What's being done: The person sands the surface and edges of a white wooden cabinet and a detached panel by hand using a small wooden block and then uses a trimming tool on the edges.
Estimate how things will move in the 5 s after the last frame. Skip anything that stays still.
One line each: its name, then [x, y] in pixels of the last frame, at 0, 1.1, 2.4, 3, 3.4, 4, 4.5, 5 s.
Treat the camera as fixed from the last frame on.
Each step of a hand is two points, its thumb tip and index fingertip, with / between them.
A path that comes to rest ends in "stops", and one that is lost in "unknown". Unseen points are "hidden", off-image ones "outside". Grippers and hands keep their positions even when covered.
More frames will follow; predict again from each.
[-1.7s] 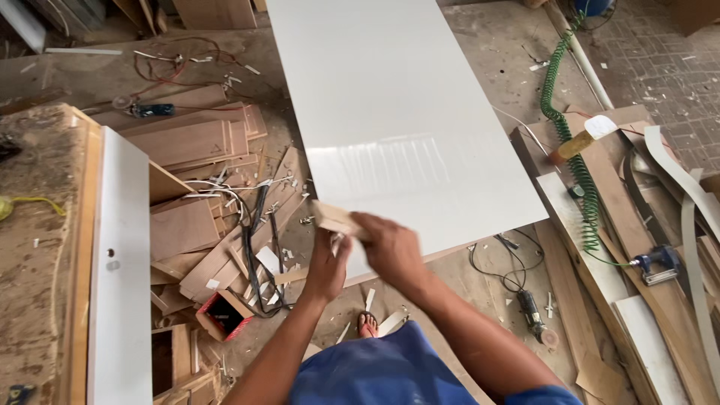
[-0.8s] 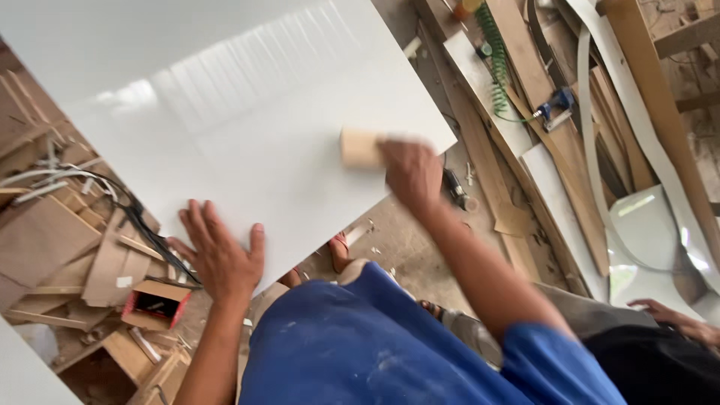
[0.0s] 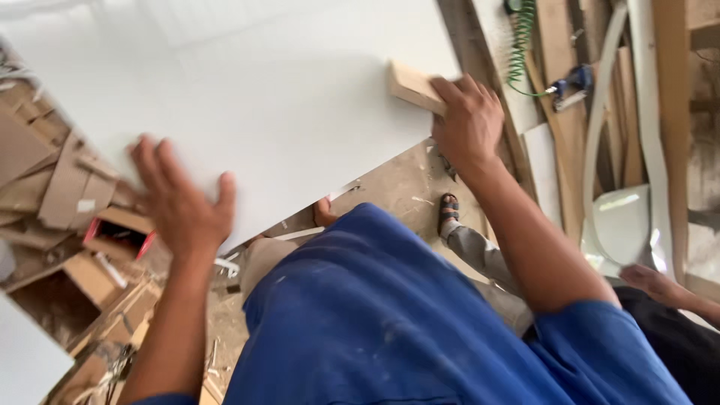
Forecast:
small wooden block: [428, 90] [221, 240] [176, 155] [177, 70] [193, 75] [173, 191] [357, 94] [189, 168]
left hand: [224, 174]/[166, 143] outside outside outside outside [103, 15]/outside [118, 38]/outside outside
right hand: [449, 116]/[431, 87] [252, 252]/[210, 230] [190, 184]/[166, 135] [179, 91]/[184, 57] [188, 102]/[199, 64] [159, 211]/[187, 177] [358, 122]/[359, 94] [174, 196]/[201, 154]

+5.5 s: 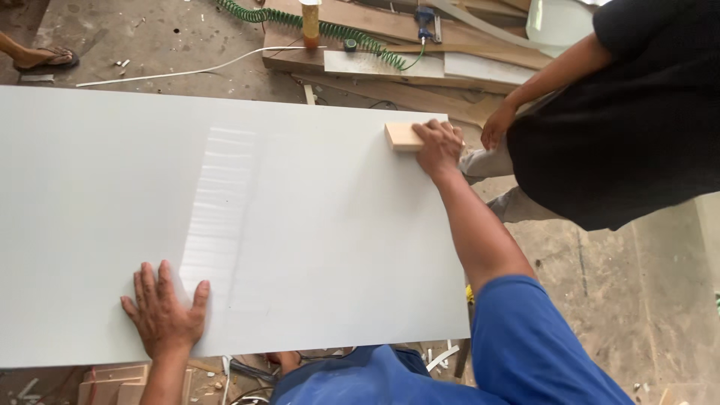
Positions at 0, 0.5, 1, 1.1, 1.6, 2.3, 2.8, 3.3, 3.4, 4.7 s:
small wooden block: [416, 136] [450, 184] [337, 126] [350, 150] [434, 170] [434, 157] [445, 340] [448, 280] [453, 266] [449, 293]
left hand: [204, 285]/[163, 263] [215, 280]/[175, 262] [209, 279]/[173, 260] [210, 278]/[173, 260] [204, 285]/[168, 265] [205, 281]/[165, 262] [208, 282]/[172, 263] [149, 345]/[85, 379] [104, 353]/[59, 383] [115, 300]/[100, 322]
right hand: [429, 144]/[412, 132] [459, 198]/[437, 178] [348, 135]/[323, 123] [364, 157]/[341, 142] [441, 179]/[432, 167] [460, 164]/[436, 162] [460, 356]/[444, 331] [462, 292]/[440, 270] [464, 272]/[445, 255] [466, 300]/[432, 303]

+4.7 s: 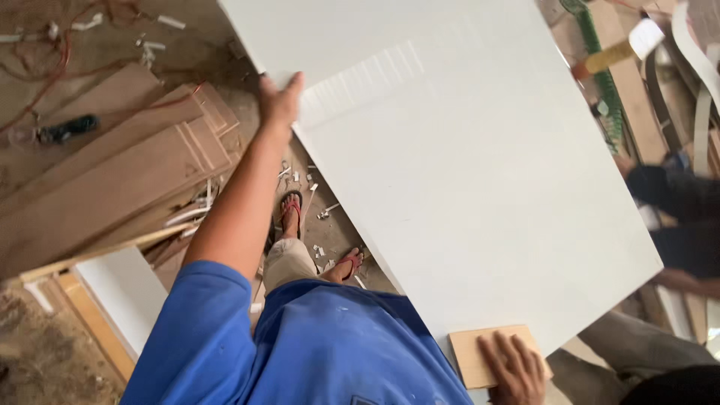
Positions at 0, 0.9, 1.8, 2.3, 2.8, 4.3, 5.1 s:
small wooden block: [495, 354] outside outside outside outside outside outside
left hand: [305, 73]/[277, 74] [164, 84]/[203, 98] outside outside outside outside outside
right hand: [496, 372]/[479, 344] outside outside outside outside outside outside

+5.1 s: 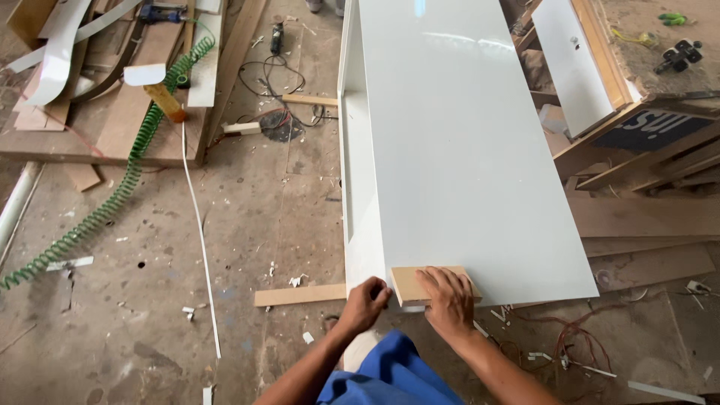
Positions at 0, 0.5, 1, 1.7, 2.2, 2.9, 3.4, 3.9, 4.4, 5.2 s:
small wooden block: [433, 285] [403, 160] [407, 282] [481, 161] [470, 100] [343, 87] [392, 178] [405, 209] [386, 86] [396, 147]
left hand: [389, 291]/[386, 296] [384, 293]/[378, 295] [327, 297]/[325, 298] [204, 275]/[195, 285] [245, 142]/[243, 150] [232, 137]/[234, 140] [329, 81]/[334, 88] [372, 61]/[369, 68] [350, 55]/[376, 76] [373, 29]/[363, 16]
right hand: [432, 291]/[419, 270] [404, 171]/[392, 159] [410, 301]/[409, 268] [476, 164]/[485, 168] [466, 106]/[472, 108] [338, 88]/[347, 91] [397, 195]/[390, 164] [401, 210]/[395, 200] [379, 92]/[375, 79] [382, 149]/[384, 139]

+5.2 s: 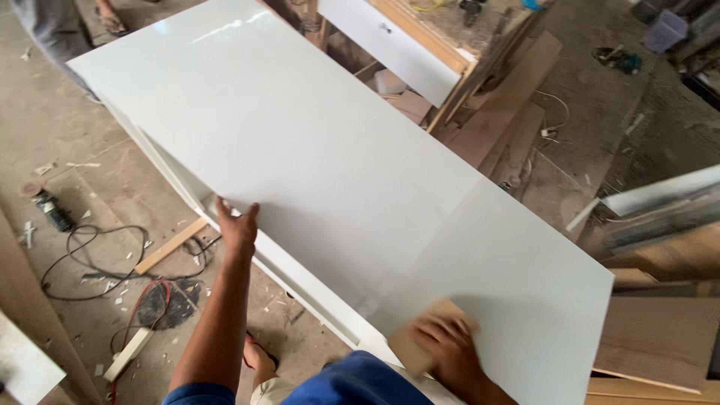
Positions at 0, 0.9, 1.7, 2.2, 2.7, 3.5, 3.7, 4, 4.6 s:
small wooden block: [432, 335] [276, 200] [206, 128] [115, 60] [118, 77] outside [237, 15] [218, 2] [391, 134]
left hand: [256, 204]/[224, 193] [208, 222]/[213, 216] [147, 162]/[155, 159] [49, 78]/[57, 71] [32, 33]/[39, 25] [110, 41]/[114, 51] [111, 41]/[114, 51] [105, 46]/[109, 54] [102, 71]/[102, 63]
right hand: [422, 349]/[410, 335] [276, 205]/[256, 202] [211, 142]/[189, 133] [118, 74]/[97, 61] [110, 83]/[101, 72] outside [240, 20]/[224, 7] outside [400, 143]/[384, 125]

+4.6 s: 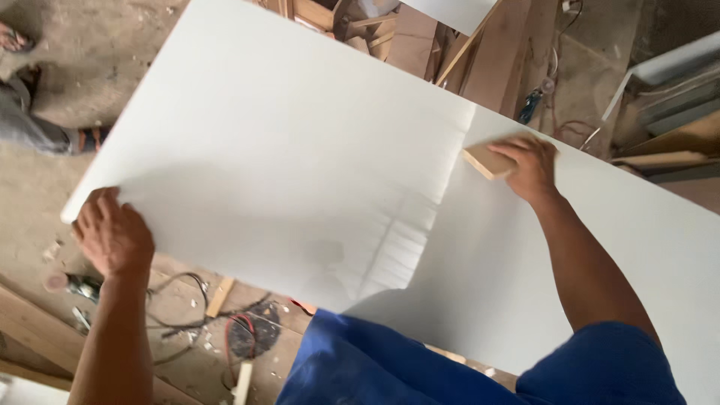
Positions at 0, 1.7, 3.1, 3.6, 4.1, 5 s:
small wooden block: [501, 155] [673, 218] outside outside [690, 216] [661, 218]
right hand: [515, 165]/[490, 146] [675, 229]/[660, 209] outside outside/[700, 400] [696, 222]/[688, 208] [660, 230]/[643, 211]

